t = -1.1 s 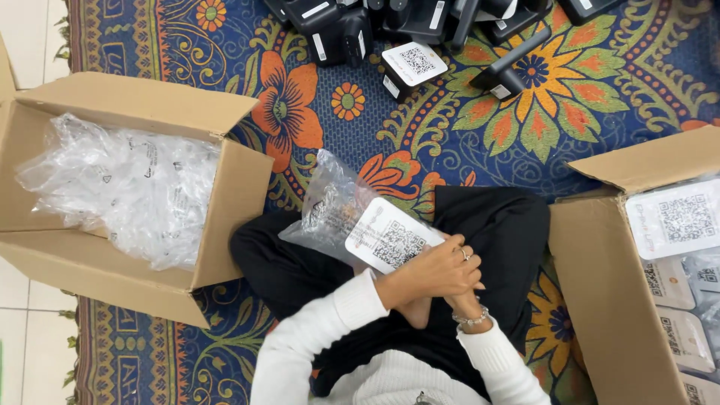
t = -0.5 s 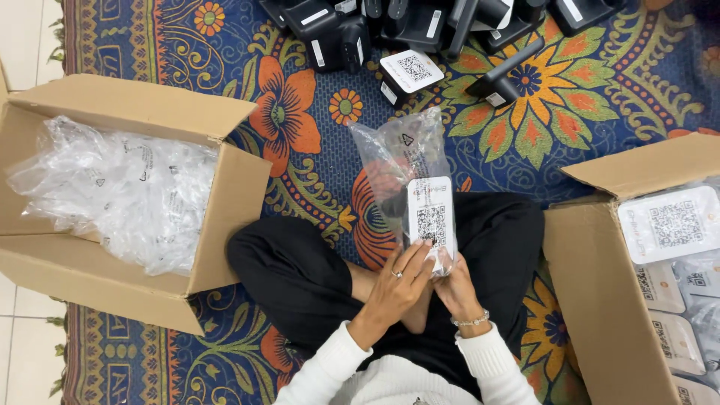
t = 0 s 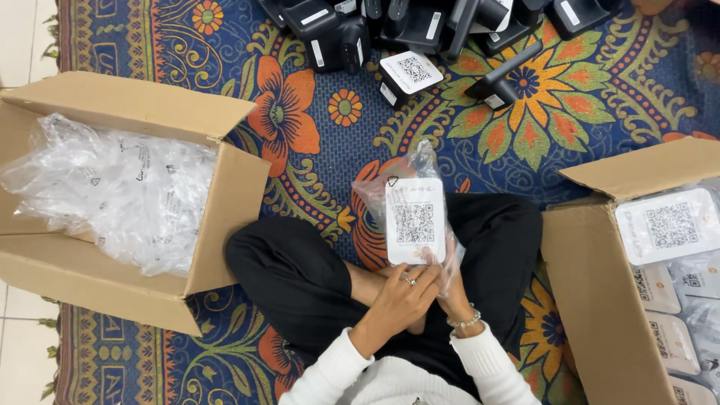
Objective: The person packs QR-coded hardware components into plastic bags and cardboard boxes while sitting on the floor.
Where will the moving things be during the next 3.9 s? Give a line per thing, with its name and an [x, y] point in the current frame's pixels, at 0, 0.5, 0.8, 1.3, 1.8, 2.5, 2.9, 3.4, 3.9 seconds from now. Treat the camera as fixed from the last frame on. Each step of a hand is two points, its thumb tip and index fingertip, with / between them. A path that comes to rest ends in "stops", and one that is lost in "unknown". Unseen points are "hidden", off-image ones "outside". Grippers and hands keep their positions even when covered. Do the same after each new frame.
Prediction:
black device with white QR-code face: [415, 220] [400, 222] [406, 216] [400, 217] [399, 180] [393, 178] [388, 170] [392, 169] [396, 181]
clear plastic bag: [409, 211] [395, 208] [399, 202] [399, 221] [401, 192] [393, 192] [388, 178] [397, 177] [396, 193]
left hand: [433, 294]/[439, 281] [449, 286]/[458, 272] [430, 275]/[436, 252] [443, 288]/[451, 273] [405, 219]/[409, 199] [357, 212]/[368, 196] [363, 173]/[363, 166] [363, 188]/[355, 185] [370, 197]/[390, 162]
right hand: [424, 249]/[433, 224] [429, 261]/[416, 253] [425, 248]/[433, 221] [413, 246]/[421, 225] [412, 189]/[408, 178] [433, 224]/[412, 190] [422, 177]/[419, 170] [431, 184]/[449, 180] [432, 196]/[415, 185]

